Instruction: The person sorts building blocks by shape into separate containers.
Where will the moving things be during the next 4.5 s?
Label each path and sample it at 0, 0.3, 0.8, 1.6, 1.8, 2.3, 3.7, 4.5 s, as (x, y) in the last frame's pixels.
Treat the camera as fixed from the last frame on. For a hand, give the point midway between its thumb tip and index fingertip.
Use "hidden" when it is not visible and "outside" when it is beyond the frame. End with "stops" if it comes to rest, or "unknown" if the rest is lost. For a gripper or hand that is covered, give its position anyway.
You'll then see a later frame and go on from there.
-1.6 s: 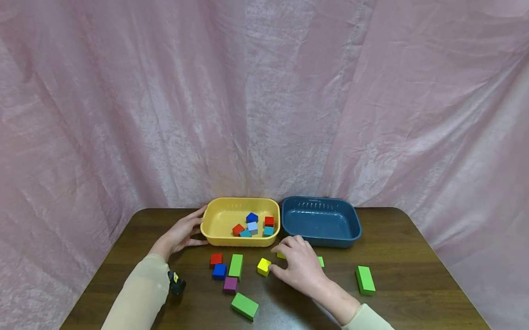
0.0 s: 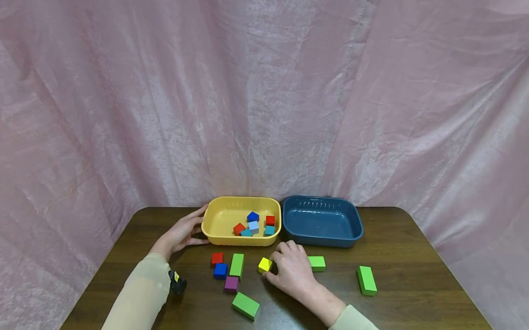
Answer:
yellow cube: (264, 266) (265, 266) (266, 264) (267, 261) (268, 257) (271, 253) (271, 219) (265, 216)
right hand: (266, 267) (266, 266) (267, 264) (269, 261) (269, 258) (272, 254) (273, 220) (265, 216)

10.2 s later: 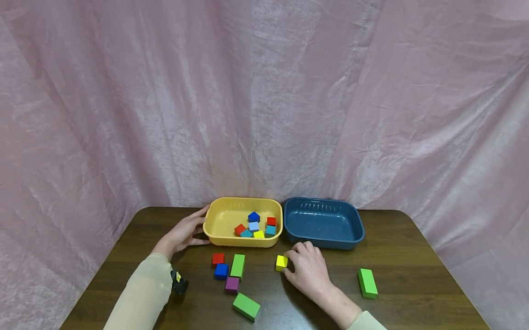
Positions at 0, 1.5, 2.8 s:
yellow cube: (281, 263) (288, 233) (275, 210)
right hand: (282, 262) (289, 234) (274, 210)

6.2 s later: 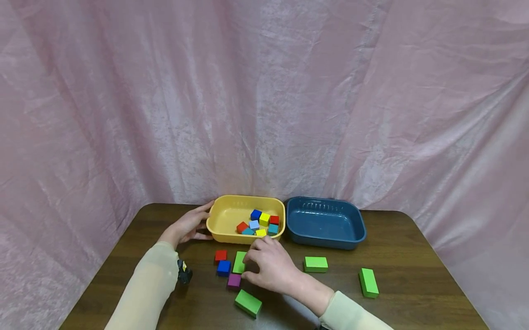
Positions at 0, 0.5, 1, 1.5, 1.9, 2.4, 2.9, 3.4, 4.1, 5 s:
purple cube: (234, 281) (234, 281) (234, 281) (231, 285) (230, 285) (230, 285) (235, 280) (242, 264) (265, 225) (272, 205)
right hand: (242, 269) (239, 281) (235, 283) (231, 286) (229, 285) (229, 284) (231, 280) (240, 264) (263, 226) (269, 205)

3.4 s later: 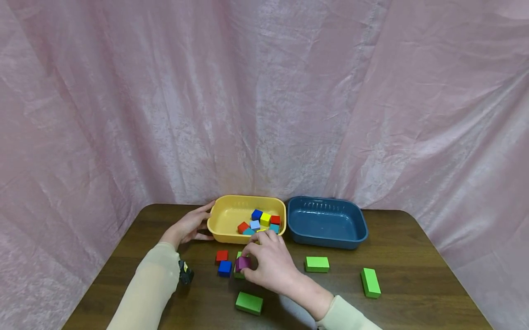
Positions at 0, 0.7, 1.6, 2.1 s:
purple cube: (243, 264) (265, 224) (272, 205) (270, 207)
right hand: (241, 264) (263, 226) (270, 205) (268, 207)

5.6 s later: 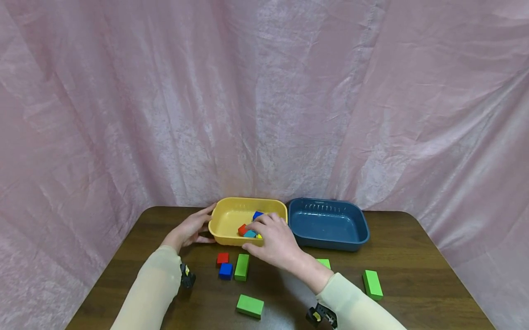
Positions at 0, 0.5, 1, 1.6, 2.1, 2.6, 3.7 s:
blue cube: (226, 270) (226, 270) (226, 270) (225, 269) (225, 269) (225, 269) (233, 243)
right hand: (242, 238) (236, 252) (229, 268) (229, 270) (228, 269) (228, 268) (235, 243)

